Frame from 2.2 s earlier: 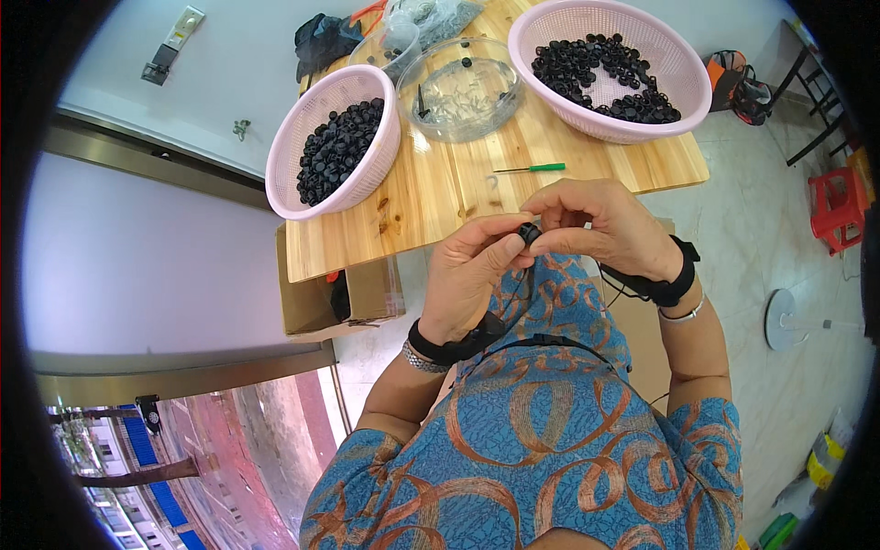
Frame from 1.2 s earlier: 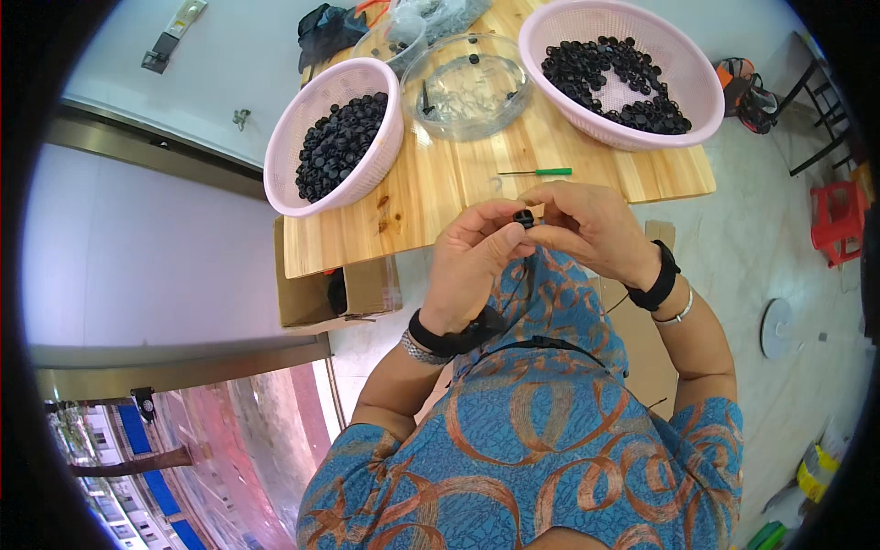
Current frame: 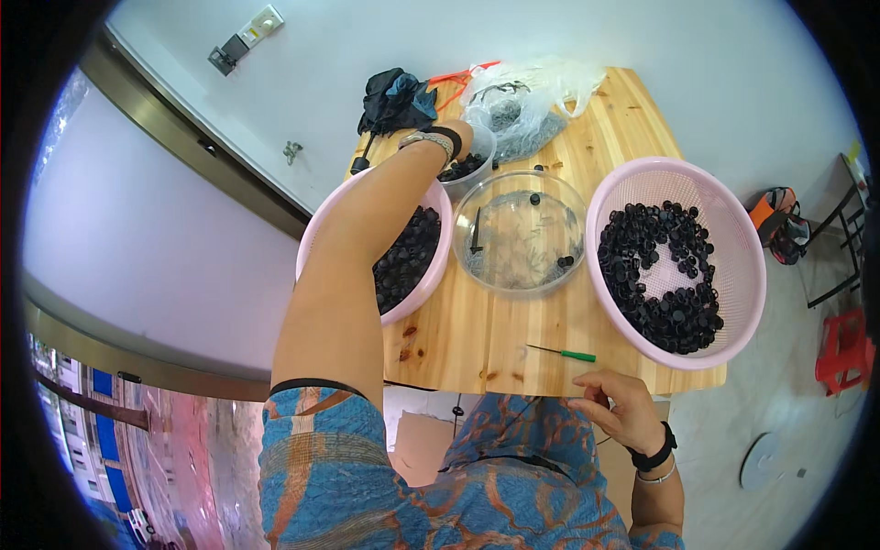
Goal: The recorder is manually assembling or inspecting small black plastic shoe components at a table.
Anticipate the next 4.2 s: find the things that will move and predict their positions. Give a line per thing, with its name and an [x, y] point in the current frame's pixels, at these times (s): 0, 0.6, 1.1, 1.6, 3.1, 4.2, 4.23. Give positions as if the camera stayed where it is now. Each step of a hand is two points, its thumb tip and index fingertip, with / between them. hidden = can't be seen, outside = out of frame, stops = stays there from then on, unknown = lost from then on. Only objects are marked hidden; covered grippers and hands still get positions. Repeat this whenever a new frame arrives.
black plastic disc with center hole: hidden hidden [483, 222] hidden [452, 358] [521, 376] [523, 376]
left hand: [462, 157]/[453, 152] [458, 154]/[454, 147] [469, 235]/[485, 212] [482, 427]/[490, 417] [439, 366]/[447, 345] [502, 383]/[515, 364] [504, 381]/[517, 363]
right hand: [574, 407]/[581, 384] [580, 408]/[585, 388] [542, 284]/[544, 276] [528, 190]/[526, 190] [488, 339]/[484, 326] [537, 396]/[536, 374] [540, 397]/[541, 373]

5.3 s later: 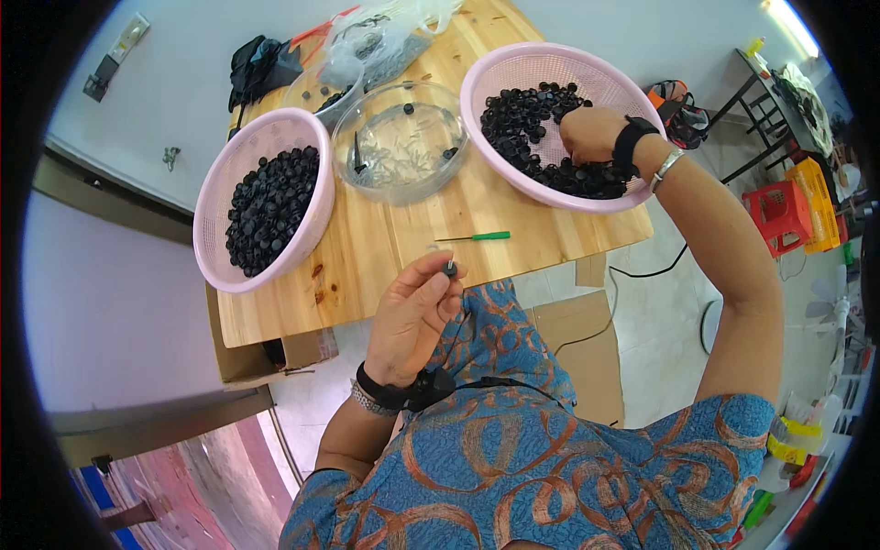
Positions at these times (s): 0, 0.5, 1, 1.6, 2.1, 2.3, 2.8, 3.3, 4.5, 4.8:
black plastic disc with center hole: [450, 269] [441, 243] [443, 276] [458, 287] [467, 288] [469, 290] [479, 291] [501, 274] [482, 294] [471, 302]
small metal pin: [451, 261] [440, 236] [443, 272] [457, 286] [465, 284] [468, 286] [478, 287] [500, 271] [480, 294] hidden
round black plastic housing: hidden [453, 268] [452, 296] [466, 308] [470, 308] [472, 308] [479, 312] [458, 293] [448, 285] [455, 296]
left hand: [434, 276]/[447, 256] [429, 258]/[435, 234] [428, 288]/[439, 259] [449, 303]/[443, 278] [456, 299]/[455, 269] [461, 303]/[461, 278] [464, 304]/[466, 284] [444, 295]/[448, 276] [430, 302]/[437, 269] [435, 310]/[441, 281]
right hand: [583, 161]/[580, 151] [471, 276]/[464, 253] [461, 288]/[454, 269] [470, 297]/[463, 279] [479, 292]/[470, 280] [481, 298]/[472, 281] [486, 303]/[480, 282] [502, 289]/[500, 265] [484, 309]/[485, 284] [476, 316]/[476, 292]

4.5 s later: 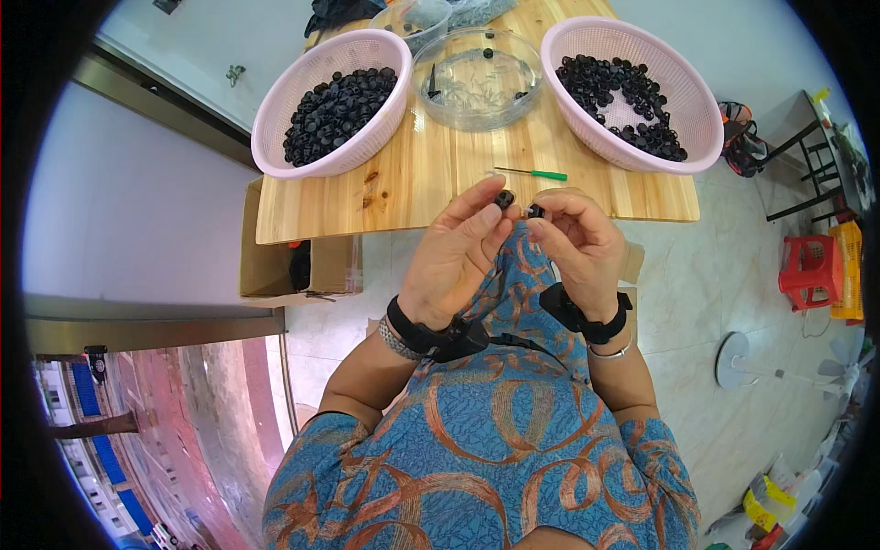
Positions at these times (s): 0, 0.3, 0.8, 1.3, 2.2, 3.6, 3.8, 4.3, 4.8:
black plastic disc with center hole: [536, 212] [526, 214] [527, 219] [515, 229] [520, 227] [511, 240] [514, 254] [515, 257] [512, 238]
round black plastic housing: [505, 199] [510, 209] [500, 214] [496, 221] [506, 224] [506, 239] [510, 253] [512, 257] [508, 238]
left hand: [485, 210]/[496, 184] [488, 217]/[500, 193] [483, 225]/[491, 197] [487, 231]/[489, 201] [493, 235]/[494, 215] [491, 251]/[494, 229] [490, 256]/[494, 241] [492, 255]/[504, 247] [486, 240]/[497, 229]
right hand: [536, 228]/[541, 203] [527, 229]/[533, 205] [527, 233]/[531, 210] [520, 241]/[523, 220] [530, 243]/[539, 226] [525, 259]/[528, 234] [525, 275]/[526, 236] [519, 279]/[523, 247] [517, 260]/[521, 237]

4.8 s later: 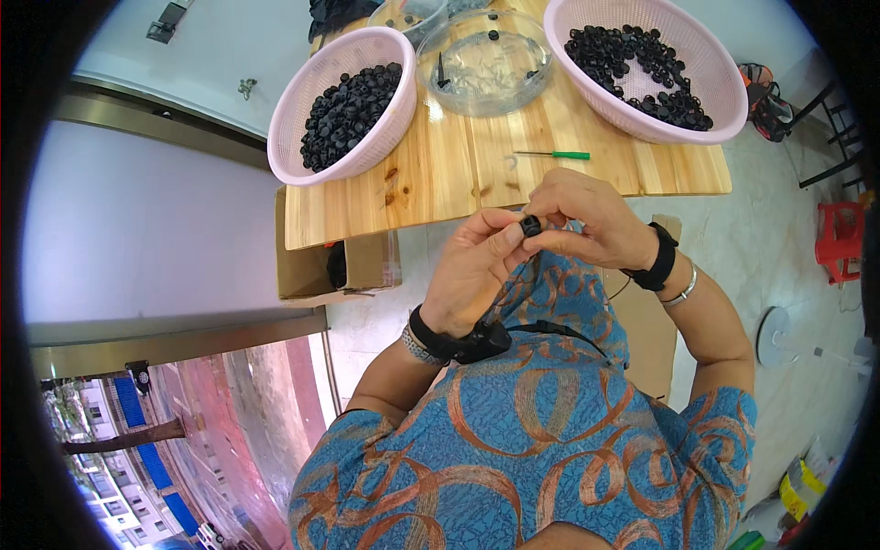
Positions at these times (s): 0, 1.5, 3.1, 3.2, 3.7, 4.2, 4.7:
round black plastic housing: [529, 225] [517, 213] [511, 213] [512, 214] [516, 217] [509, 209] [521, 216]
left hand: [508, 229]/[518, 217] [502, 225]/[509, 199] [499, 225]/[503, 193] [499, 226]/[503, 194] [502, 232]/[506, 201] [490, 219]/[503, 196] [503, 231]/[511, 202]

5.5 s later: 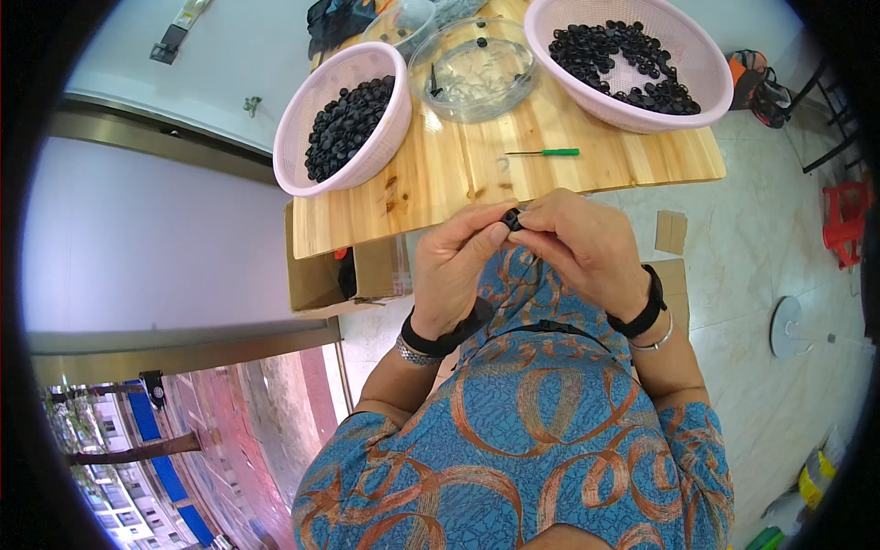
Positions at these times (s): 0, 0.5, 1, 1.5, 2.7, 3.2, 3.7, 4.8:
black plastic disc with center hole: [516, 220] [524, 237] [520, 228] [515, 204] [510, 216] [509, 217] [522, 214] [523, 217]
round black plastic housing: [510, 220] [520, 237] [516, 228] [511, 204] [504, 216] [505, 217] [516, 211] [514, 217]
left hand: [501, 233]/[507, 210] [501, 239]/[518, 220] [493, 233]/[511, 219] [495, 211]/[510, 200] [491, 219]/[518, 209] [496, 216]/[510, 201] [511, 221]/[517, 195] [505, 228]/[514, 204]
right hand: [526, 240]/[536, 223] [525, 262]/[530, 225] [521, 252]/[529, 221] [517, 228]/[533, 203] [515, 231]/[514, 206] [522, 227]/[513, 201] [532, 229]/[524, 199] [532, 229]/[530, 205]

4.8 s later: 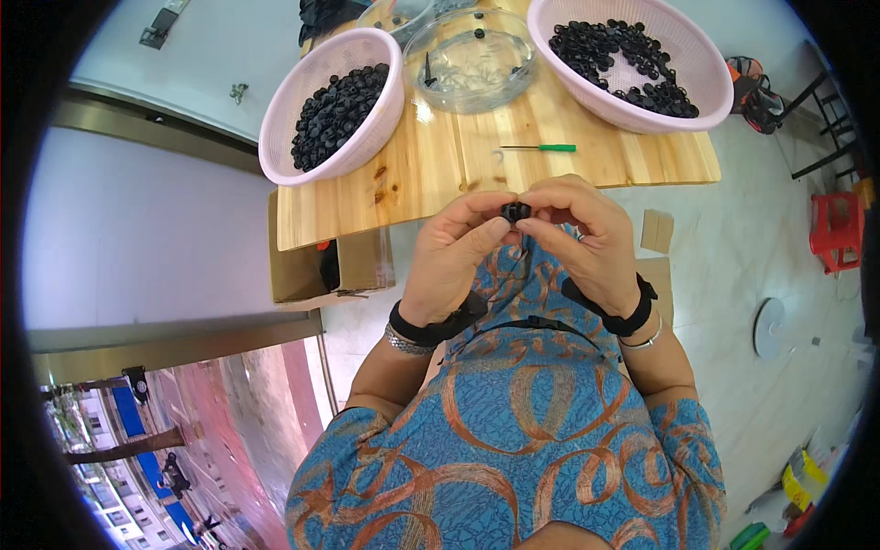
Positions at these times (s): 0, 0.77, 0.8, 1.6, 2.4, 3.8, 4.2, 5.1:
black plastic disc with center hole: [523, 212] [521, 212] [521, 212] [516, 214] [511, 219] [533, 214] [551, 207] [542, 220]
left hand: [503, 223]/[512, 198] [485, 216]/[496, 192] stops
right hand: [532, 225]/[530, 200] [530, 224]/[531, 205] [529, 224]/[531, 205] [525, 227]/[530, 208] [525, 231]/[527, 212] [543, 228]/[544, 205] [559, 224]/[557, 200] [552, 233]/[555, 214]

